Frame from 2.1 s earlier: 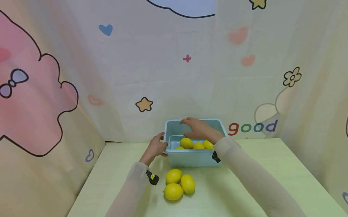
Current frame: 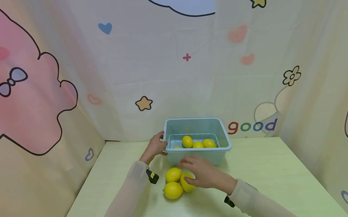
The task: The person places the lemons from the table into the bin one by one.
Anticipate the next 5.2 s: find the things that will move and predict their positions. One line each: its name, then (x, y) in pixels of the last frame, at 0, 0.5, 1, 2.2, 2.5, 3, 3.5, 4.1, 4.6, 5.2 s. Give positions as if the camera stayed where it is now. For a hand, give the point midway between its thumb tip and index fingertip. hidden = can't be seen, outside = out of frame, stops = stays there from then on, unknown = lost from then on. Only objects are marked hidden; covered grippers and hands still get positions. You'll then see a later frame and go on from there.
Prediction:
yellow lemon: (188, 183) (188, 183) (187, 183) (192, 188) (193, 189) (193, 190) (193, 190) (192, 186) (194, 174) (193, 159)
right hand: (182, 169) (183, 177) (183, 181) (191, 188) (192, 189) (192, 191) (191, 190) (189, 185) (190, 174) (189, 160)

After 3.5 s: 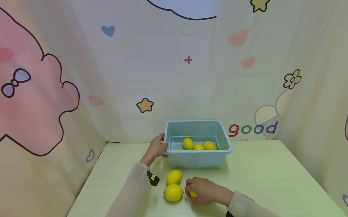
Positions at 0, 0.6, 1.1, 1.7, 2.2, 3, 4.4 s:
yellow lemon: (194, 192) (193, 188) (195, 176) (194, 161) (195, 148) (195, 135) (199, 124)
right hand: (191, 193) (190, 187) (191, 176) (190, 162) (189, 148) (191, 136) (194, 126)

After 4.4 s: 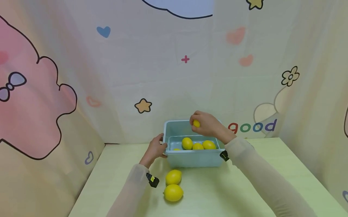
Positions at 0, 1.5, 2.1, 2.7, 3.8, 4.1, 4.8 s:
yellow lemon: (197, 124) (191, 121) (184, 122) (182, 124) (187, 142) stops
right hand: (193, 126) (189, 124) (183, 126) (179, 126) (174, 123) (174, 124) (174, 134)

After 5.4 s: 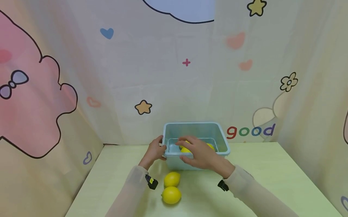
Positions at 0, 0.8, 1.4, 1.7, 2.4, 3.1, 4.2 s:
right hand: (180, 148) (200, 146) (218, 136) (222, 133) (224, 134) (223, 136) (223, 137)

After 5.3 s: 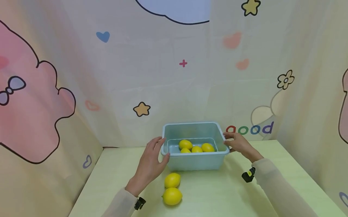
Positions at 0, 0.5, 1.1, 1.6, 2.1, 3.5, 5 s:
yellow lemon: (172, 197) (172, 197) (172, 197) (172, 197) (174, 198) (171, 211) (179, 170)
left hand: (170, 144) (174, 161) (179, 180) (181, 189) (181, 192) (179, 209) (186, 168)

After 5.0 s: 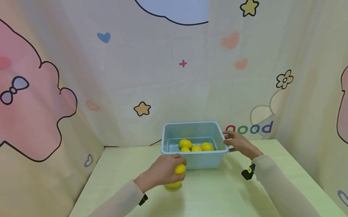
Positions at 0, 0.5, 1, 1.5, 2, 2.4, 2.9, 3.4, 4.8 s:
yellow lemon: (179, 169) (179, 154) (176, 144) (175, 137) (177, 131) (178, 130) (178, 130) (178, 132) (174, 140)
left hand: (186, 166) (186, 152) (184, 142) (183, 135) (185, 130) (185, 129) (184, 131) (184, 133) (184, 136)

